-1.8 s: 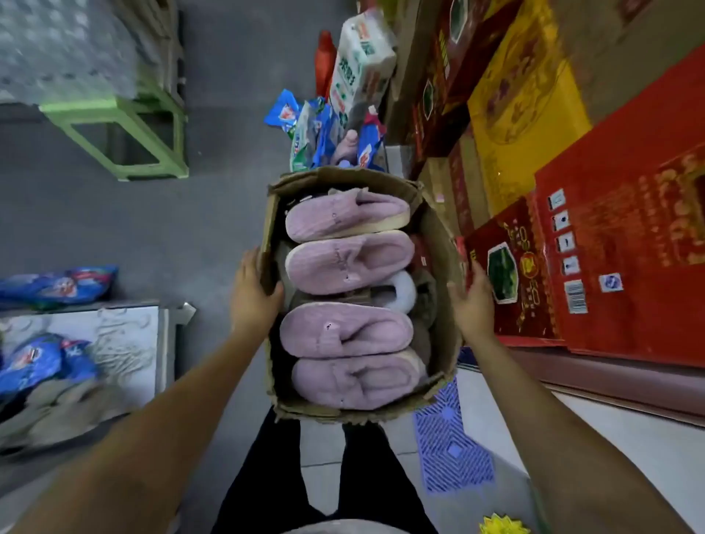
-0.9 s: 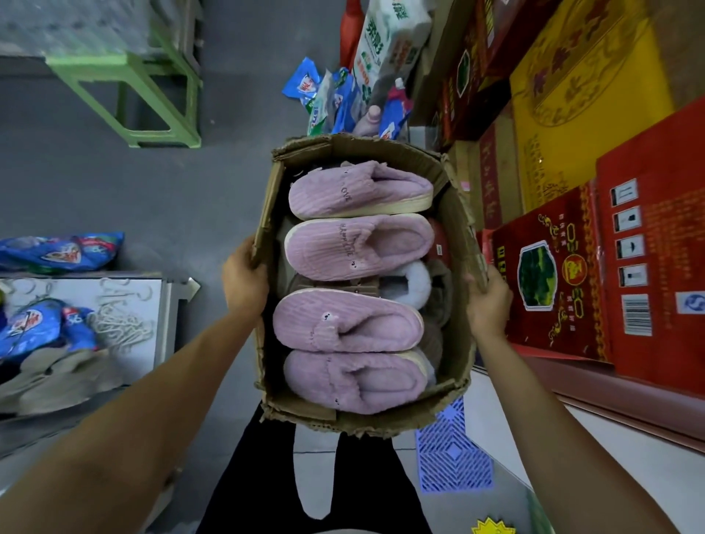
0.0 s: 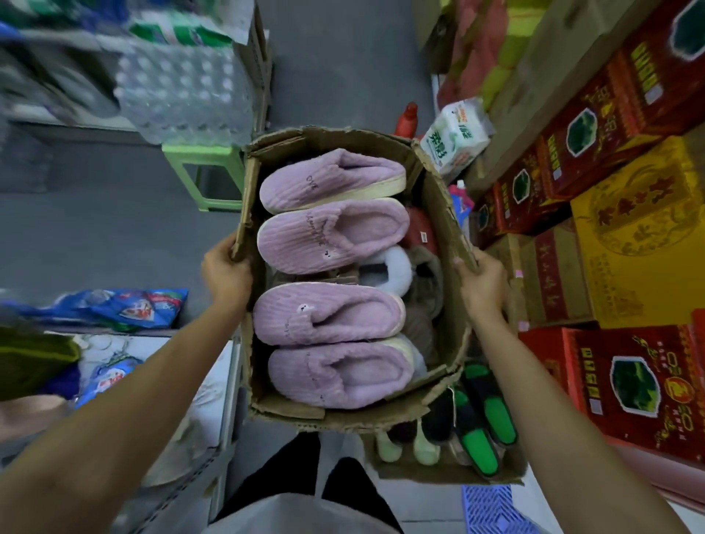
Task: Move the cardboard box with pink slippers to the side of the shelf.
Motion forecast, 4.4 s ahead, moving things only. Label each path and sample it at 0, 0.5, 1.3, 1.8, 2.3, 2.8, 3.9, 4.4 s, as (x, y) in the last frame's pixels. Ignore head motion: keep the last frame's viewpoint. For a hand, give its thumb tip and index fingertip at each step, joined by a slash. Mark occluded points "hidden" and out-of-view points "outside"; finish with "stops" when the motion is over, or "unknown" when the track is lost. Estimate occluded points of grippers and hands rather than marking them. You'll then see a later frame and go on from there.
worn cardboard box of plush slippers: (355, 281) (262, 182) (50, 68) outside outside outside outside outside
pair of pink slippers: (334, 344) (266, 251) (96, 139) (34, 85) outside outside outside outside
pair of pink slippers: (333, 211) (216, 108) outside outside outside outside outside outside
left hand: (252, 253)/(254, 244) (154, 191)/(150, 169) outside outside outside outside outside outside
right hand: (455, 259)/(450, 256) (356, 142)/(356, 148) (131, 12)/(145, 19) outside outside outside outside outside

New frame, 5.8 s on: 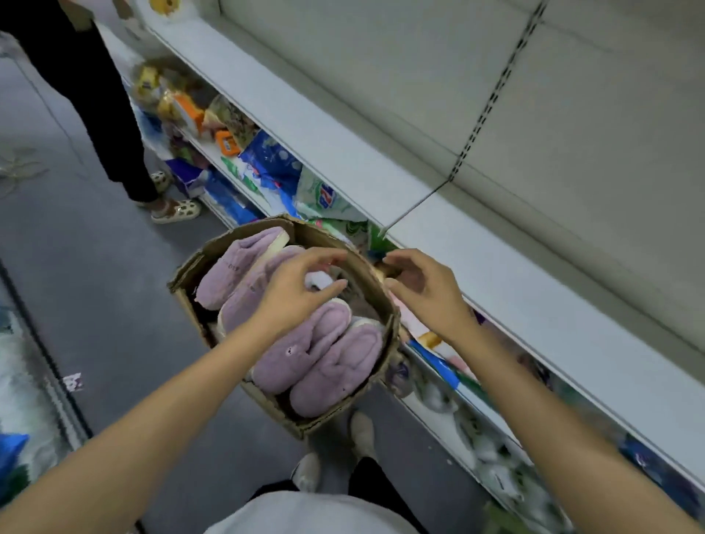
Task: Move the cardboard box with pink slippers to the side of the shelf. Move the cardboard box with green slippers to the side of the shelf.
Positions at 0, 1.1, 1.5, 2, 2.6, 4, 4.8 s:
left hand: (343, 282)/(344, 256) outside unknown

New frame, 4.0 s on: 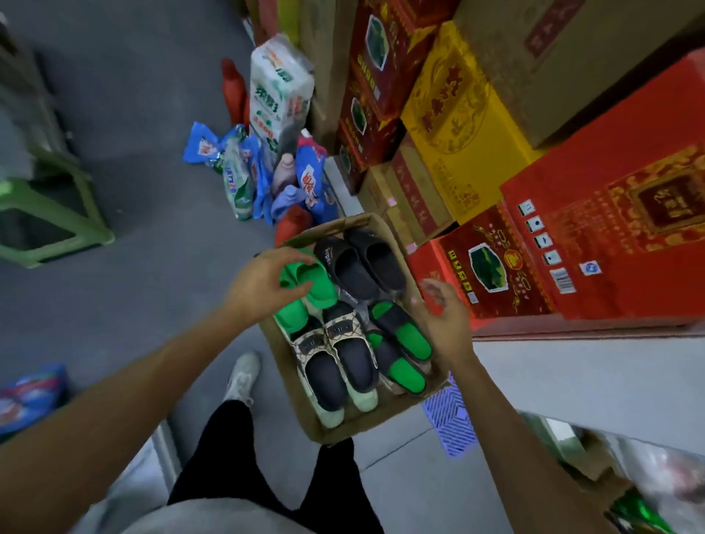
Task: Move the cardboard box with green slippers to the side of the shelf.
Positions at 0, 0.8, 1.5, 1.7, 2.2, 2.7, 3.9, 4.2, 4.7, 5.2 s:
cardboard box of green and black slippers: (350, 325) (348, 317) (330, 318) (331, 318) (317, 311) (259, 317) outside outside outside outside
left hand: (310, 284)/(313, 265) (279, 354)/(254, 339) (260, 337)/(249, 328) (259, 336)/(249, 329) (229, 325)/(214, 315) (117, 327)/(90, 310) outside outside outside outside
right hand: (412, 299)/(420, 286) (403, 302)/(416, 284) (394, 303)/(398, 294) (395, 303)/(397, 299) (392, 283)/(394, 275) (359, 259)/(365, 246) (43, 47)/(35, 41) outside outside outside

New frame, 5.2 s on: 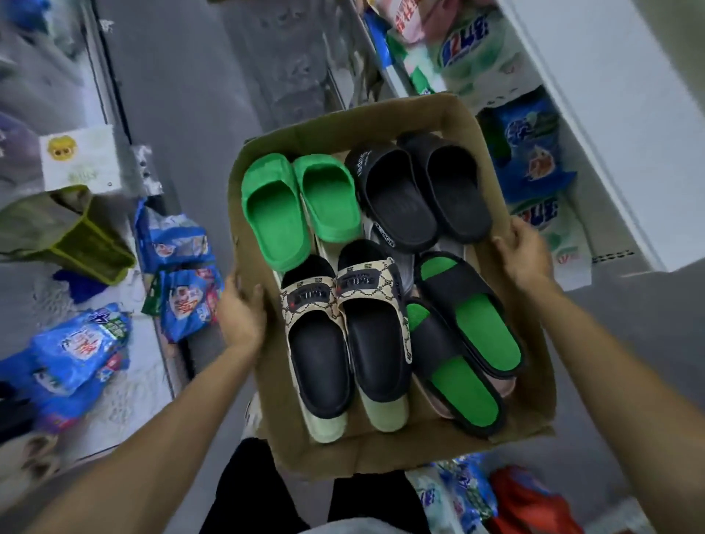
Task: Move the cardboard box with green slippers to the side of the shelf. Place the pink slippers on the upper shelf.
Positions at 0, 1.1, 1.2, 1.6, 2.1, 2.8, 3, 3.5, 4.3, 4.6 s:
cardboard box of green and black slippers: (388, 286) (400, 260) stops
left hand: (260, 288)/(241, 272) (274, 245)/(267, 220) (274, 231)/(276, 206) (202, 151)/(203, 105) outside outside outside outside outside outside
right hand: (495, 236)/(495, 224) (480, 202)/(480, 180) (455, 200)/(454, 179) (290, 153)/(295, 114) outside outside outside outside outside outside

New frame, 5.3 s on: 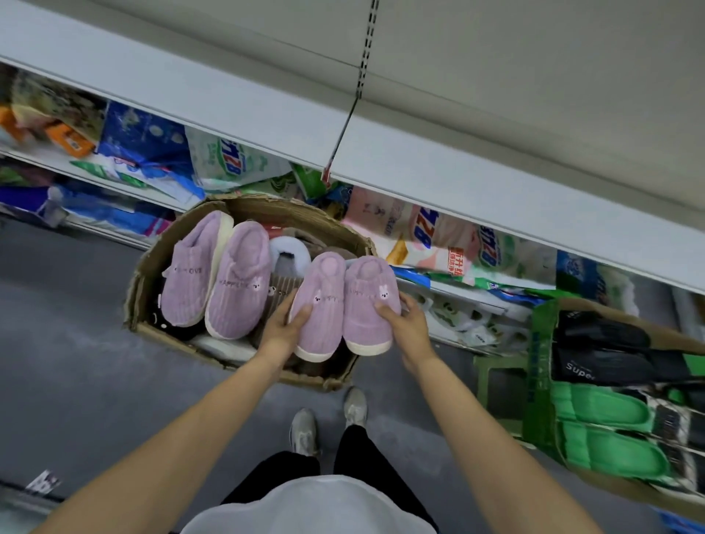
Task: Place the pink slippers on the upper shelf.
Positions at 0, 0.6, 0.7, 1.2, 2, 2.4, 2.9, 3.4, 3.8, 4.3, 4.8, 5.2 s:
pair of pink slippers: (344, 307) (472, 229) (514, 227) outside outside outside outside outside outside outside stops
left hand: (313, 305)/(309, 290) (436, 229)/(417, 206) (482, 223)/(461, 198) outside outside outside outside outside outside outside outside (652, 213)/(657, 163)
right hand: (375, 305)/(388, 293) (521, 247)/(536, 235) (573, 249)/(589, 237) outside outside outside outside outside outside outside outside (679, 220)/(671, 162)

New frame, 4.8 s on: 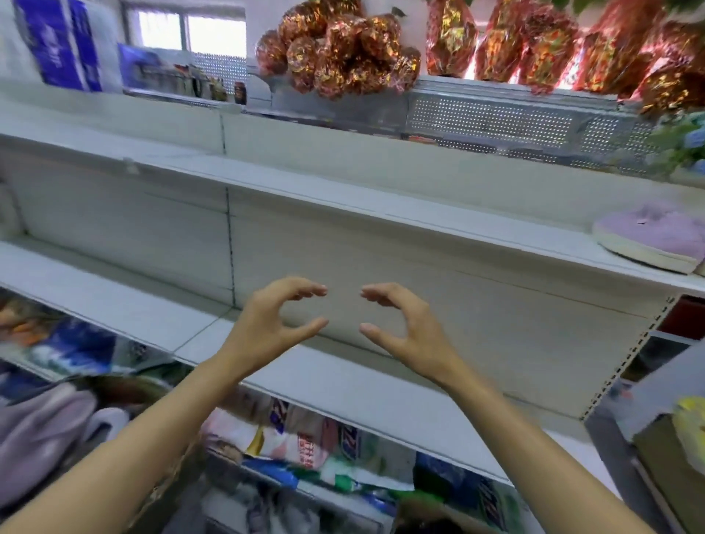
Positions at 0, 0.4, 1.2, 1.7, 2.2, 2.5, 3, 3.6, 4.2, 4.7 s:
pair of pink slippers: (39, 435) (39, 435) (39, 435) (26, 439) (31, 431) (41, 416) (129, 359) (298, 384) (459, 318) (535, 216)
left hand: (326, 321)/(326, 292) (164, 350)/(167, 324) (1, 443)/(5, 430) outside outside outside (80, 362)/(80, 344) (232, 392)/(230, 349) (375, 330)/(366, 274) (490, 198)/(462, 178)
right hand: (360, 324)/(364, 292) (187, 355)/(194, 325) (73, 440)/(91, 426) (14, 454)/(47, 446) (34, 436)/(57, 435) (62, 418)/(85, 406) (138, 370)/(160, 351) (313, 425)/(335, 393) (499, 384)/(538, 344) (584, 222)/(602, 232)

